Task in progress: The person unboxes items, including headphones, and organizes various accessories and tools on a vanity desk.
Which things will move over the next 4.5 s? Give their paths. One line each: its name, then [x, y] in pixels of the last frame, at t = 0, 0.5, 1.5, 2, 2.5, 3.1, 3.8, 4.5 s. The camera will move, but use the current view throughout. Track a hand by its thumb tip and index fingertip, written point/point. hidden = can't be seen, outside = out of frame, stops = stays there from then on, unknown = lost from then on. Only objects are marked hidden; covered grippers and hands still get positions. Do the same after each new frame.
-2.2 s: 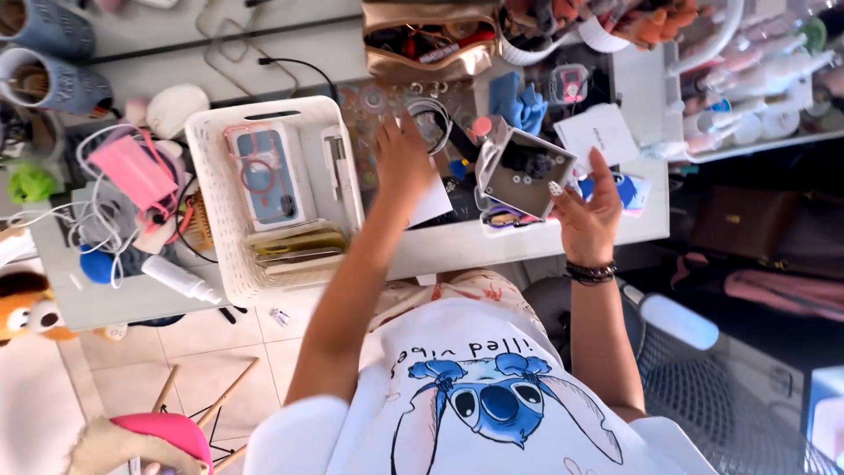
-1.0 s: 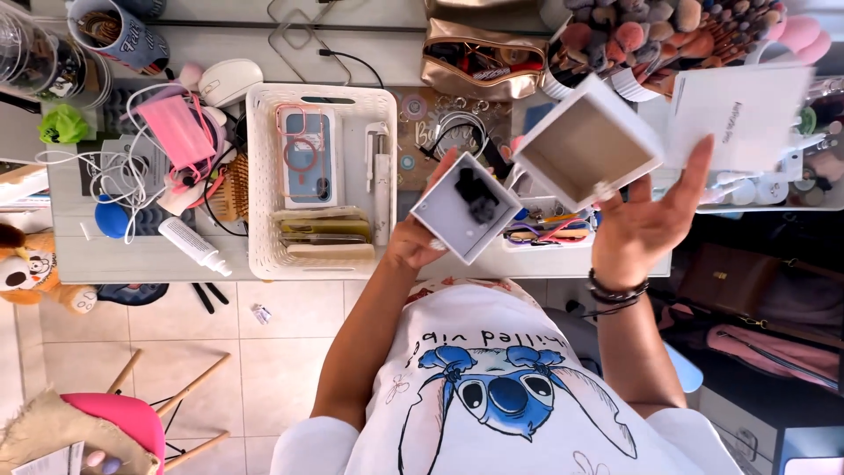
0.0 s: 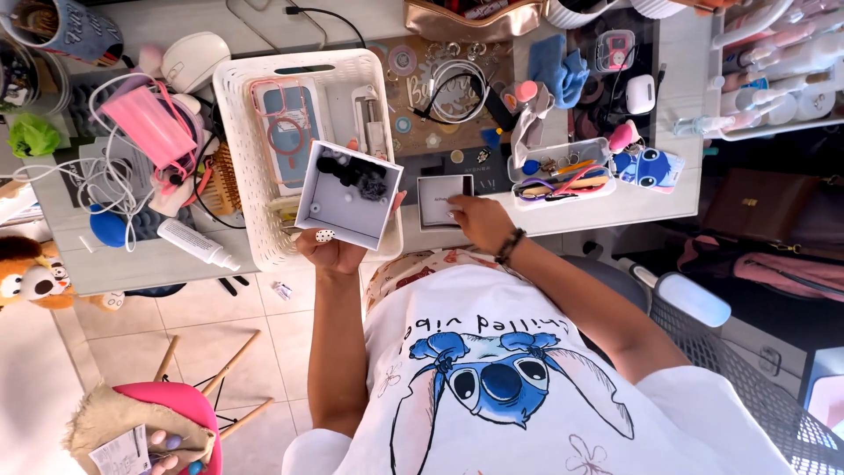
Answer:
white AirPods box lid: [348, 195] [468, 190] [454, 192] [543, 149] [568, 172] [556, 164] stops
AirPods box base with brown interior: [444, 201] hidden hidden [453, 177] [453, 177] [453, 177] [453, 177] [444, 178]
bunch of small black ear tips: [353, 175] [485, 179] [463, 179] [454, 179] [454, 179] [454, 179] hidden hidden
coiled white charging cable: [454, 91] [454, 91] [454, 91] [454, 91] [454, 79] [488, 205] [456, 167] [449, 167]
left hand: [317, 234]/[322, 149] [441, 205]/[436, 150] [459, 211]/[417, 163] [450, 211]/[419, 151] [482, 111]/[465, 94] [444, 193]/[461, 221] [427, 153]/[432, 163] [438, 173]/[435, 160]
right hand: [455, 214]/[449, 201] [515, 184]/[485, 181] [487, 210]/[484, 194] [552, 179]/[556, 165] [583, 199]/[580, 189] [528, 206]/[521, 179] [480, 170]/[472, 156] [466, 181]/[462, 169]

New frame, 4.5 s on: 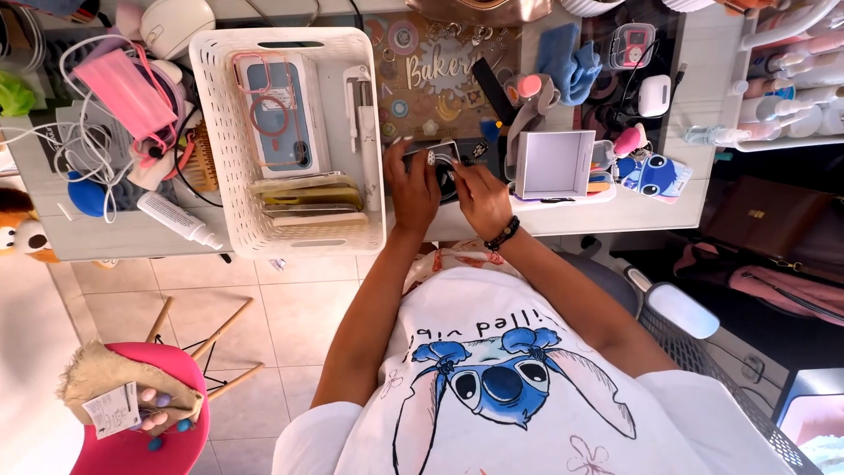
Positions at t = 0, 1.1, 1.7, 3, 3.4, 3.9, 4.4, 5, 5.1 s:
white AirPods box lid: [554, 165] [554, 165] [554, 165] [545, 165] [481, 215] [445, 175] [442, 174] [446, 165] [441, 163]
coiled white charging cable: [440, 161] [433, 183] [433, 183] [433, 183] [433, 183] hidden hidden hidden hidden
left hand: [430, 165]/[427, 151] [416, 188]/[417, 165] [442, 211]/[396, 158] [445, 210]/[399, 154] [473, 271]/[435, 190] [433, 220]/[411, 151] [439, 213]/[430, 151] [432, 212]/[438, 185] [437, 218]/[435, 187]
right hand: [459, 177]/[454, 164] [482, 159]/[475, 150] [468, 180]/[470, 157] [513, 178]/[582, 120] [512, 247]/[510, 168] [468, 196]/[478, 158] [468, 204]/[475, 157] [478, 190]/[477, 169] [479, 187]/[476, 172]

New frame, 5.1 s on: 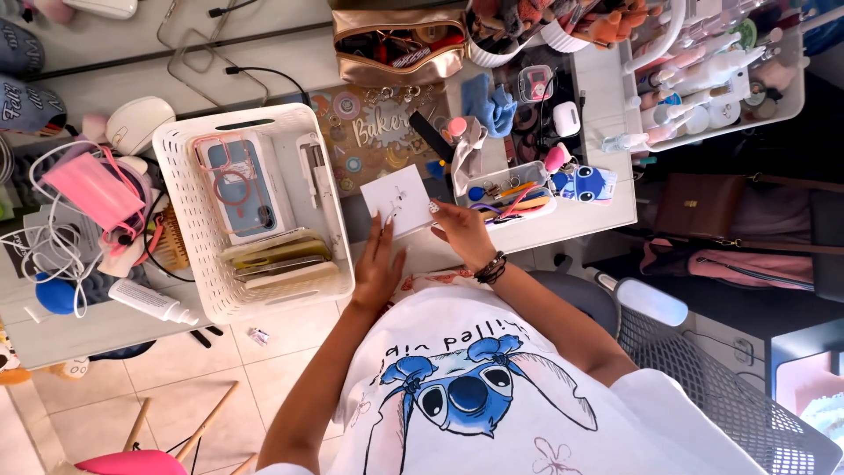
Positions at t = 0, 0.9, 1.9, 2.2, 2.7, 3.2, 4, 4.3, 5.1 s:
white AirPods box lid: [397, 201] [405, 195] [403, 198] [404, 208] [402, 217] [406, 212] [406, 217] [391, 212] [371, 230]
left hand: [401, 249]/[393, 221] [388, 216]/[373, 197] [394, 189]/[365, 172] [396, 195]/[374, 181] [388, 197]/[375, 183] [388, 190]/[374, 181] [384, 194]/[375, 187] [415, 234]/[387, 204] [271, 299]/[265, 266]
right hand: [435, 215]/[430, 203] [425, 215]/[427, 197] [411, 192]/[421, 156] [413, 189]/[414, 172] [423, 250]/[393, 182] [430, 241]/[397, 181] [425, 244]/[393, 188] [430, 239]/[399, 201] [375, 263]/[386, 221]

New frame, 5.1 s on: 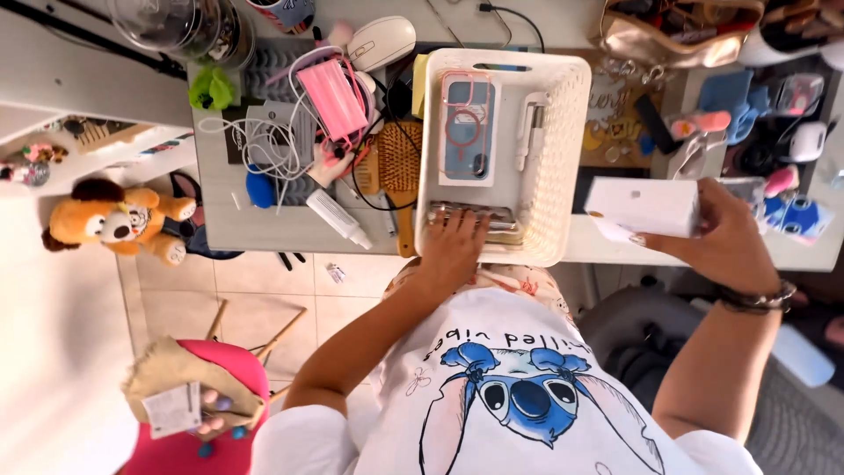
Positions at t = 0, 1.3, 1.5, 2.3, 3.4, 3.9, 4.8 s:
white AirPods box lid: [642, 208] [463, 209] [462, 218] stops
white perforated plastic basket: [502, 156] [499, 161] [500, 163] [497, 166] [502, 178] stops
black charger with cable: [389, 139] [389, 139] [389, 139] [389, 139] [393, 100] [123, 225] [402, 370]
stack of phone cases: [477, 224] [470, 248] stops
left hand: [473, 247]/[483, 214] [426, 189]/[423, 163] [426, 187]/[420, 160] [426, 158]/[414, 130] [407, 113]/[402, 92] [187, 260]/[70, 209] [266, 405]/[282, 408]
right hand: [637, 243]/[652, 203] [479, 204]/[497, 193] [481, 178]/[498, 164] [515, 120]/[502, 113] [475, 227]/[474, 213] [479, 206]/[486, 173] [371, 406]/[356, 396]

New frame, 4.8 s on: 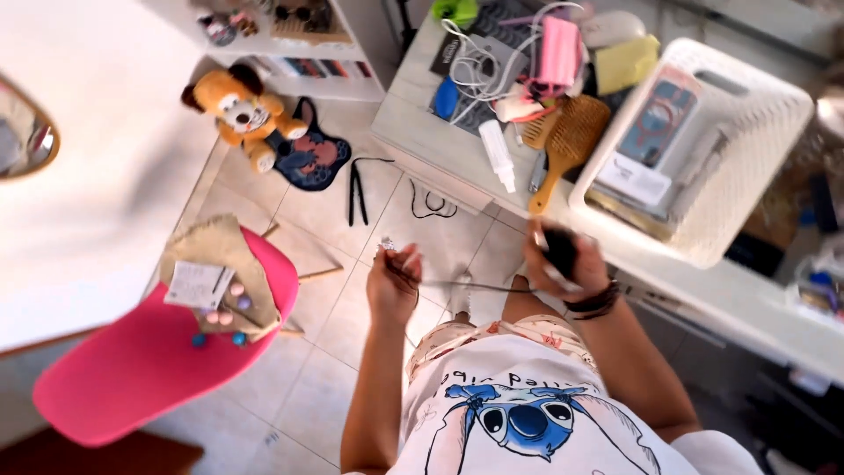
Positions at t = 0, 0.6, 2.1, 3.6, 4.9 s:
black charger with cable: [557, 251] [525, 266] [512, 305] [764, 235] [799, 153]
left hand: [383, 249]/[399, 256] [459, 285]/[459, 302] [473, 240]/[475, 255] [780, 262]/[805, 234] [681, 153]/[680, 157]
right hand: [544, 246]/[525, 238] [515, 304]/[511, 236] [507, 286]/[494, 295] [734, 283]/[706, 245] [836, 152]/[814, 144]

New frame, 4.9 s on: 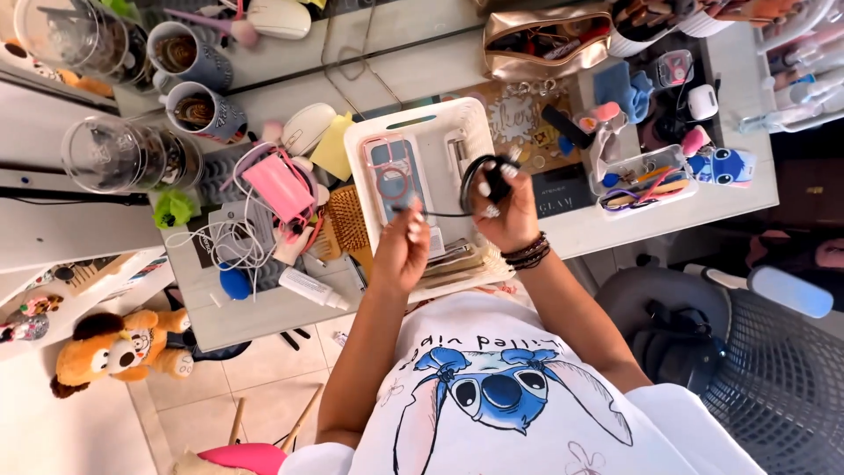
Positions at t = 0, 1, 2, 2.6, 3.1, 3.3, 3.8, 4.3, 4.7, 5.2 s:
black charger with cable: [489, 181] [444, 206] [456, 196] [437, 198] [436, 151] stops
black and gray instruction manuals: [231, 235] [231, 235] [231, 235] [231, 235] [231, 235] [231, 235] [231, 235] [227, 230] [226, 228] [37, 336]
white spray bottle: [311, 288] [311, 288] [311, 288] [311, 288] [311, 288] [311, 288] [311, 288] [297, 283] [303, 269] [288, 273]
small white plastic piece: [215, 300] [215, 300] [215, 300] [215, 300] [233, 303] [240, 304] [255, 307] hidden hidden hidden
left hand: [425, 217]/[430, 214] [436, 213]/[432, 186] [427, 193]/[439, 189] [413, 178]/[423, 170] [399, 250]/[400, 229] [320, 292]/[313, 278] [266, 303]/[261, 307] [212, 247]/[187, 247] [223, 232]/[202, 231] [79, 342]/[50, 341]
right hand: [508, 171]/[491, 172] [460, 179]/[449, 189] [454, 189]/[447, 179] [446, 192]/[434, 183] [434, 159]/[441, 131] [439, 153]/[443, 124] [380, 259]/[362, 229] [308, 322]/[280, 307] [316, 297]/[279, 281] [287, 313]/[258, 289]

